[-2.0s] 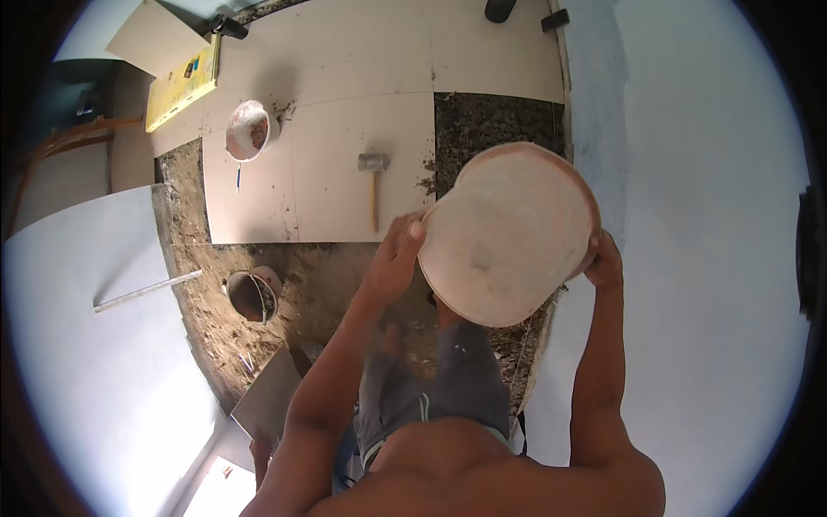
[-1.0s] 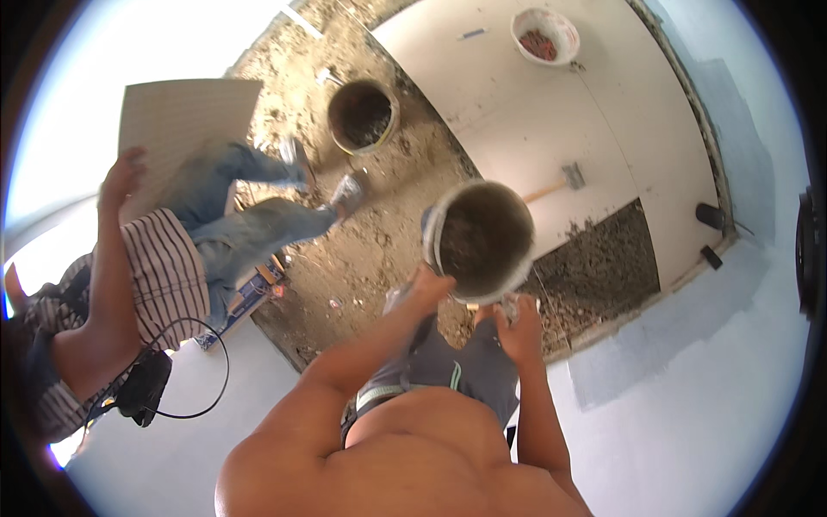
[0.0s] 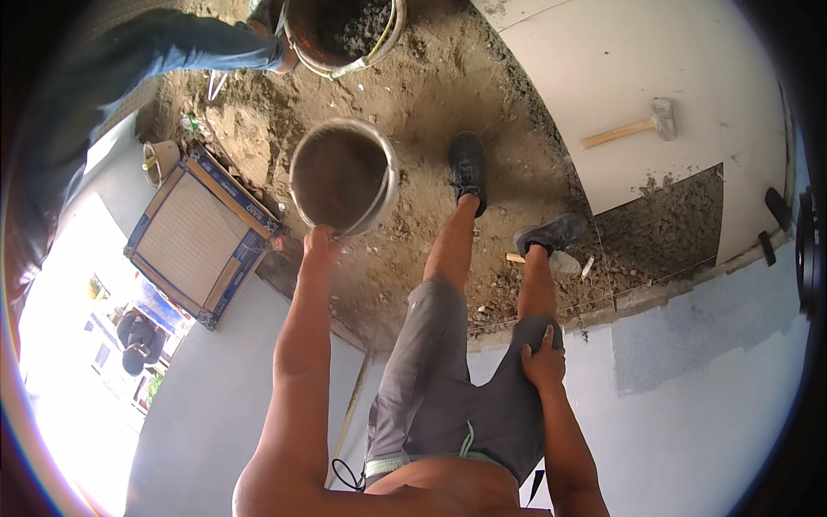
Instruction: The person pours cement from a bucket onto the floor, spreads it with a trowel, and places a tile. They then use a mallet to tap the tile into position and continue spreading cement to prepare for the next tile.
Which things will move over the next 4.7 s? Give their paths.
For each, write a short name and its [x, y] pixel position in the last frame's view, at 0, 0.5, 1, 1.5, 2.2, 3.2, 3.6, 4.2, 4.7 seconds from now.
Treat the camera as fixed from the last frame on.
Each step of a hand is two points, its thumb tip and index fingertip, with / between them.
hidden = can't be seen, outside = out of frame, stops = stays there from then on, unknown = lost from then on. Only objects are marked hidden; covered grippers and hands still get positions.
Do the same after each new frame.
whitish cement bucket: [342, 177] [315, 143] [324, 142] stops
orange cement bucket with yellow handle: [342, 26] [342, 26] [349, 14] [471, 213] [668, 349] [619, 167] [447, 47] [454, 78] [454, 78]
left hand: [330, 227]/[331, 224] [306, 174]/[278, 181] [358, 72]/[349, 56] [229, 411]/[205, 368] [668, 327]/[664, 312] [515, 227]/[524, 221] [397, 65]/[380, 54] [432, 277]/[435, 248] [441, 336]/[443, 324]
right hand: [527, 349]/[554, 328] [513, 347]/[542, 326] [496, 346]/[527, 329] [586, 247]/[558, 228] [646, 380]/[637, 359] [550, 339]/[535, 337] [531, 337]/[523, 337] [528, 315]/[521, 314] [524, 251]/[527, 259]

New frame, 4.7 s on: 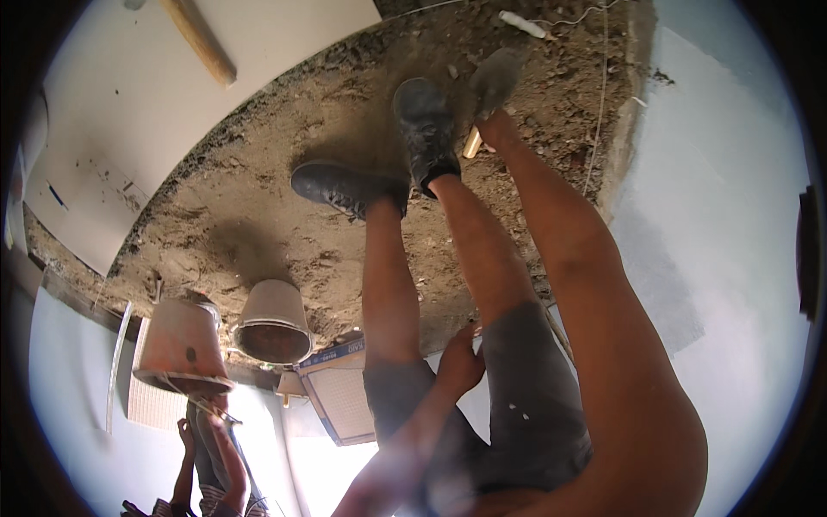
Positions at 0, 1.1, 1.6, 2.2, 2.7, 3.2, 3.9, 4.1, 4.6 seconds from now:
trowel with wooden handle: [487, 101] outside outside hidden hidden hidden outside outside outside
left hand: [486, 344]/[481, 324] [303, 70]/[273, 52] [195, 54]/[170, 46] outside outside outside outside stops
right hand: [473, 122]/[496, 112] outside unknown

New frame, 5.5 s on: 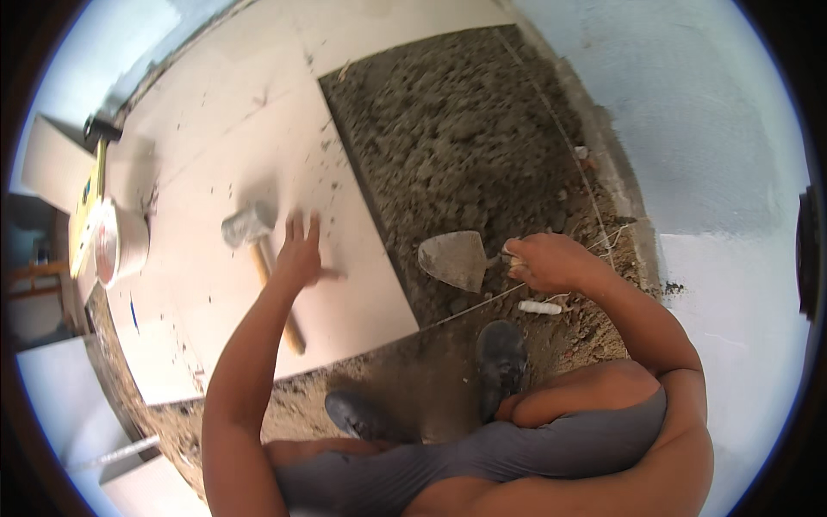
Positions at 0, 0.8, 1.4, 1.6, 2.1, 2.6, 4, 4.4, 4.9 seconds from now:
trowel with wooden handle: [470, 260] [558, 133] [379, 55] [374, 58] [457, 32] [492, 21] [521, 25] [523, 12] [397, 59]
left hand: [340, 281]/[312, 213] [342, 275]/[310, 214] [323, 188]/[299, 179] unknown
right hand: [520, 274]/[517, 252] [579, 168]/[594, 161] [408, 58]/[403, 47] [404, 51]/[399, 44] [488, 24]/[484, 20] [512, 15]/[512, 16] [538, 26]/[542, 29] [534, 28]/[541, 23] [401, 64]/[404, 56]

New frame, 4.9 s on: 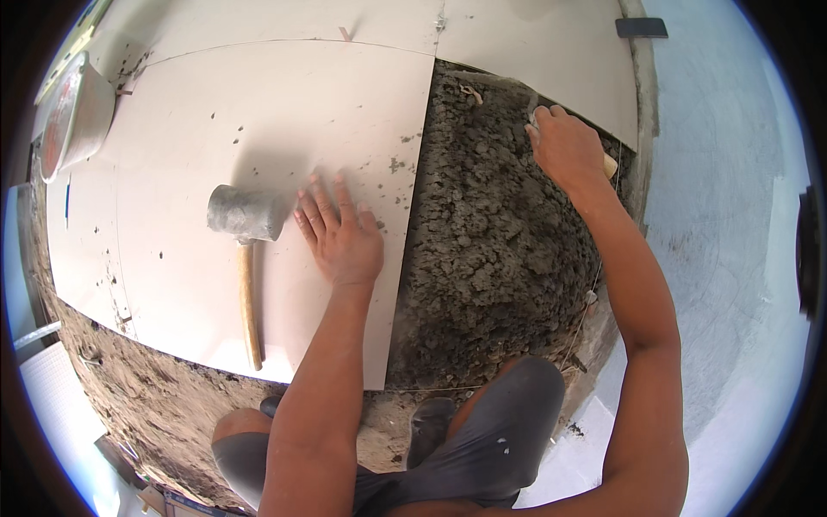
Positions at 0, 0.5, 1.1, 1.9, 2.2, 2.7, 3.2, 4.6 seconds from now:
trowel with wooden handle: [527, 103] [491, 80] [521, 89] [601, 153] stops
grey rubber mallet with wooden handle: [246, 251] [246, 251] [246, 251] [246, 251] [246, 251] [246, 251] [242, 225] [563, 135]
right hand: [539, 131]/[546, 124] [514, 112]/[528, 120] [537, 127]/[551, 131] [388, 74]/[416, 47] [386, 80]/[412, 59] [487, 115]/[490, 120] [244, 247]/[253, 242] [568, 107]/[565, 112]

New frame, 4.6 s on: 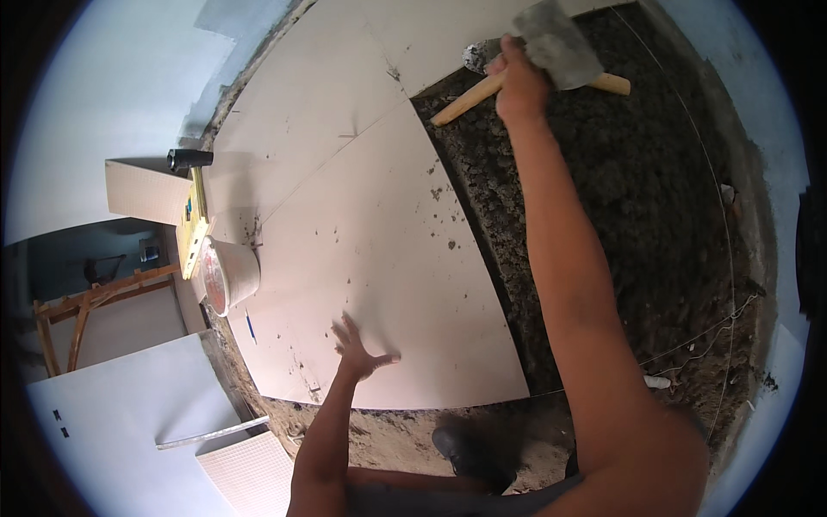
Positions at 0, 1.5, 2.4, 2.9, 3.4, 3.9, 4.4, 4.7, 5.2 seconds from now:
grey rubber mallet with wooden handle: [532, 61] [588, 61] [593, 72] [526, 79] [529, 61] [555, 65] [581, 86] [555, 78] [582, 71]
right hand: [506, 38]/[514, 42] [582, 29]/[576, 44] [557, 46]/[559, 49] [515, 55]/[519, 59] [511, 39]/[517, 40] [531, 40]/[530, 46] [568, 51]/[559, 67] [535, 48]/[531, 64] [562, 44]/[552, 61]

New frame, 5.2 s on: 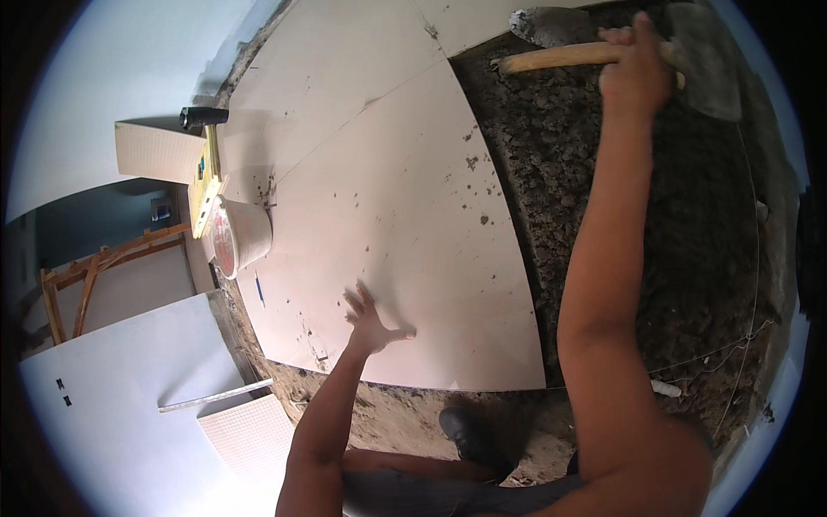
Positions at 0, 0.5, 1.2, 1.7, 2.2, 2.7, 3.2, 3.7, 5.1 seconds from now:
grey rubber mallet with wooden handle: [653, 57] [624, 55] [408, 173] [393, 196] [417, 244] [393, 247] [393, 247] [393, 247] [273, 212]
right hand: [630, 24]/[618, 39] [603, 25]/[600, 28] [401, 176]/[414, 169] [394, 193]/[410, 189] [436, 234]/[461, 217] [300, 244]/[290, 222] unknown

